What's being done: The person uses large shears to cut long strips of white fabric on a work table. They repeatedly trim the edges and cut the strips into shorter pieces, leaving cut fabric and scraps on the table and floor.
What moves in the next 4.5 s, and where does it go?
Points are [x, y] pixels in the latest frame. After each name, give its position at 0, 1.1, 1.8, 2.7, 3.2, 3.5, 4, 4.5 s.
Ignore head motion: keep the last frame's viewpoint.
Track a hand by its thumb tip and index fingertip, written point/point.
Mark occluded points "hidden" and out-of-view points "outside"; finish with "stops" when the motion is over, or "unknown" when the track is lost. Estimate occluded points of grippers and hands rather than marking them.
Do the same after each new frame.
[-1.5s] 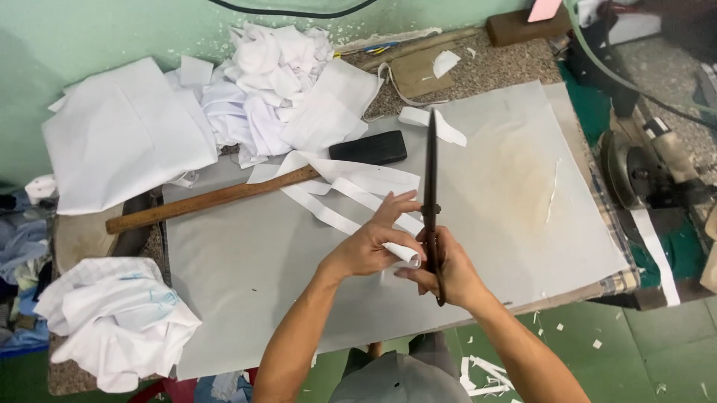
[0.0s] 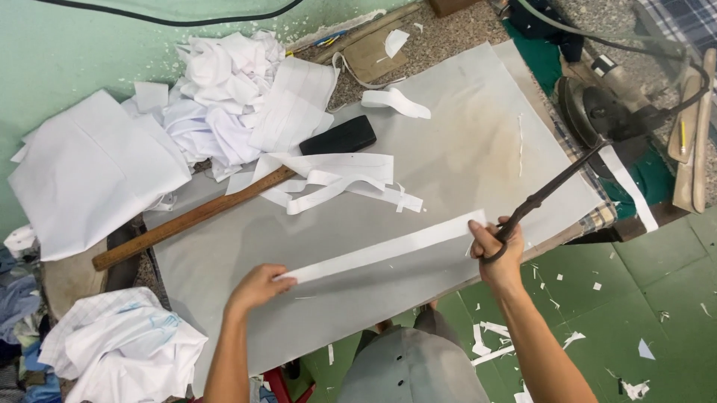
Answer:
large dark tailor's shears: [533, 201] [501, 247] [498, 264] [491, 264] [492, 259] [493, 258] [490, 254] [461, 260]
long white fabric strip: [383, 249] [331, 263] [349, 262] [355, 264] [357, 263] [358, 263] [359, 263] [350, 267]
left hand: [295, 280]/[281, 290] [447, 268]/[408, 263] [444, 271]/[453, 269] [446, 271]/[454, 270] [447, 271]/[455, 269] [447, 271]/[456, 270] [447, 270]/[456, 269] [409, 281]/[405, 283]
right hand: [474, 223]/[501, 221] [535, 252]/[528, 257] [530, 275]/[522, 280] [518, 278]/[512, 275] [520, 273]/[520, 270] [522, 273]/[523, 269] [522, 263]/[528, 262] [488, 274]/[491, 274]

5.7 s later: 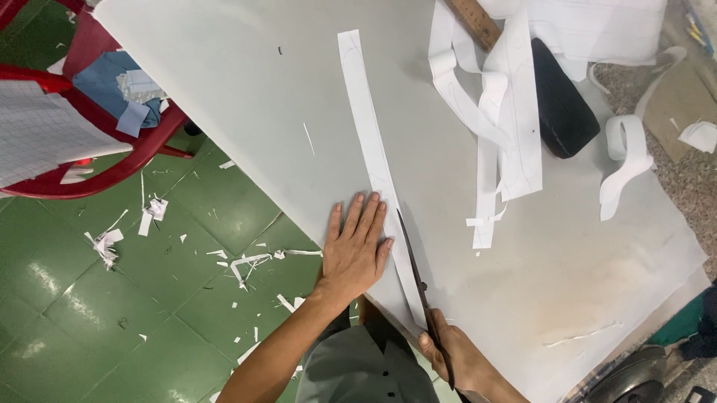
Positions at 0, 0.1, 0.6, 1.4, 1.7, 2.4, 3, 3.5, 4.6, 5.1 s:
large dark tailor's shears: [421, 288] [421, 288] [412, 259] [407, 249] [397, 219] [392, 194] [391, 191] [386, 164] [387, 143] [398, 144]
long white fabric strip: [380, 179] [379, 179] [378, 176] [377, 167] [373, 166] [372, 166] [372, 166] [367, 158] [368, 150] [371, 157]
left hand: [392, 239]/[384, 202] [391, 239]/[385, 202] [382, 221]/[372, 184] [374, 172]/[365, 129] [371, 172]/[365, 130] [354, 100]/[342, 54] [354, 97]/[349, 53] [352, 94]/[346, 52] [352, 92]/[346, 45] [353, 93]/[345, 46]
right hand: [417, 333]/[425, 339] [419, 330]/[423, 337] [411, 304]/[409, 303] [403, 291]/[401, 293] [389, 261]/[396, 269] [387, 231]/[392, 245] [384, 228]/[391, 240] [378, 203]/[390, 218] [382, 177]/[391, 195] [399, 177]/[410, 196]

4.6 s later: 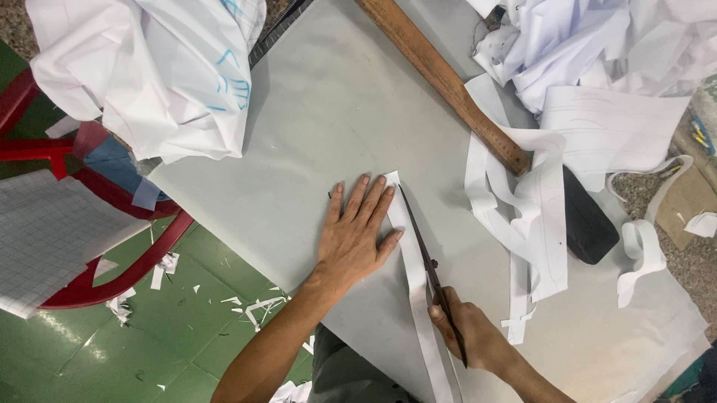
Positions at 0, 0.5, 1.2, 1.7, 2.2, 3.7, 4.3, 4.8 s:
large dark tailor's shears: [430, 265] [441, 265] [493, 274] [590, 360] outside outside outside outside
long white fabric strip: [417, 282] [419, 288] [441, 309] [474, 391] stops
long white fabric strip: [497, 227] [497, 227] [497, 227] [487, 219] outside [413, 329] [404, 311] [408, 321]
left hand: [401, 232]/[392, 187] [401, 233]/[391, 187] [402, 220]/[397, 199] [529, 261]/[548, 236] outside outside [449, 398]/[454, 398] [452, 398]/outside
right hand: [432, 307]/[437, 316] [447, 307]/[455, 316] [473, 320]/[478, 306] [551, 387]/[559, 379] outside outside outside outside

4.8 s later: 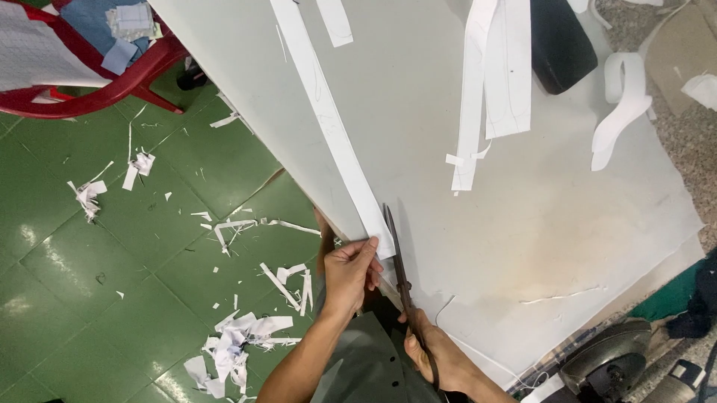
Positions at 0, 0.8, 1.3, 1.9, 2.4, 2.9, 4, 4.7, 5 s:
large dark tailor's shears: [404, 288] [412, 288] [416, 285] [404, 258] [399, 258] [395, 257] [372, 201] [365, 193] [356, 171]
long white fabric strip: [329, 121] [331, 127] [332, 126] [327, 115] [322, 108] [322, 106] [317, 104] [317, 94] [316, 94]
left hand: [375, 238]/[380, 249] [375, 239]/[380, 250] [376, 239]/[382, 250] [377, 241]/[381, 254] [349, 184]/[338, 147] [350, 182]/[339, 144] [341, 182]/[328, 144] [316, 107]/[306, 67] [315, 108]/[307, 69]
right hand: [408, 335]/[396, 324] [414, 331]/[414, 322] [420, 328]/[420, 326] [410, 306]/[407, 300] [402, 305]/[398, 303] [395, 298]/[398, 311] [368, 242]/[374, 245] [356, 226]/[368, 245] [347, 208]/[358, 222]

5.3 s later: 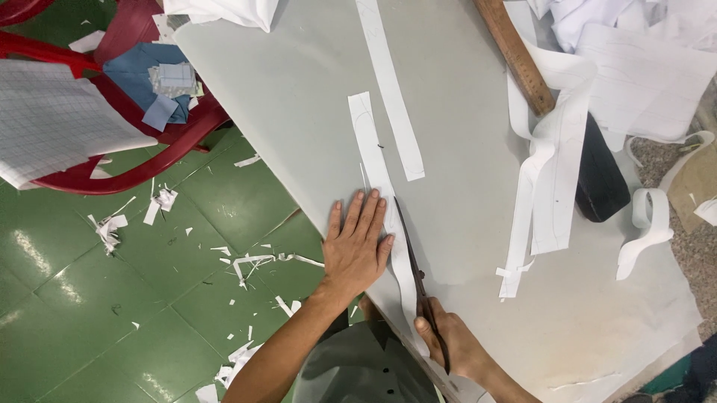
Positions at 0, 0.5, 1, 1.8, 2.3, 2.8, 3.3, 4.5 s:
large dark tailor's shears: [418, 275] [412, 257] [410, 258] [409, 248] [400, 228] [398, 226] [401, 228] [400, 191]
long white fabric strip: [393, 226] [394, 225] [391, 218] [388, 217] [386, 224] [382, 209] [381, 209] [378, 204]
left hand: [392, 236]/[384, 198] [384, 226]/[378, 192] [370, 165]/[365, 125] [370, 163]/[365, 123] [369, 164]/[361, 123] [368, 161]/[364, 119] stops
right hand: [416, 319]/[418, 324] [411, 302]/[414, 305] [408, 303]/[411, 306] [409, 290]/[410, 292] [397, 268]/[397, 276] [396, 266]/[395, 270] [397, 264]/[398, 275] [397, 229]/[405, 242]

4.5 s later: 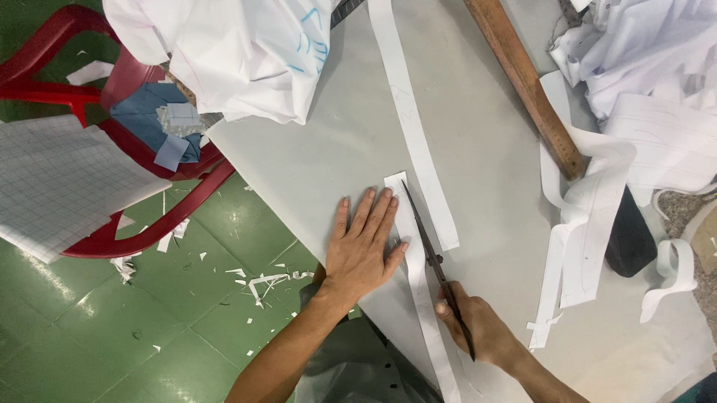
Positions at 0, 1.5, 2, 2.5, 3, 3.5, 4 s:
large dark tailor's shears: [435, 260] outside outside outside outside outside outside
long white fabric strip: [420, 289] outside outside outside outside outside [684, 385]
left hand: [408, 243]/[396, 197] outside outside outside outside outside outside/[699, 395]
right hand: [437, 305]/[441, 308] outside outside outside outside outside outside

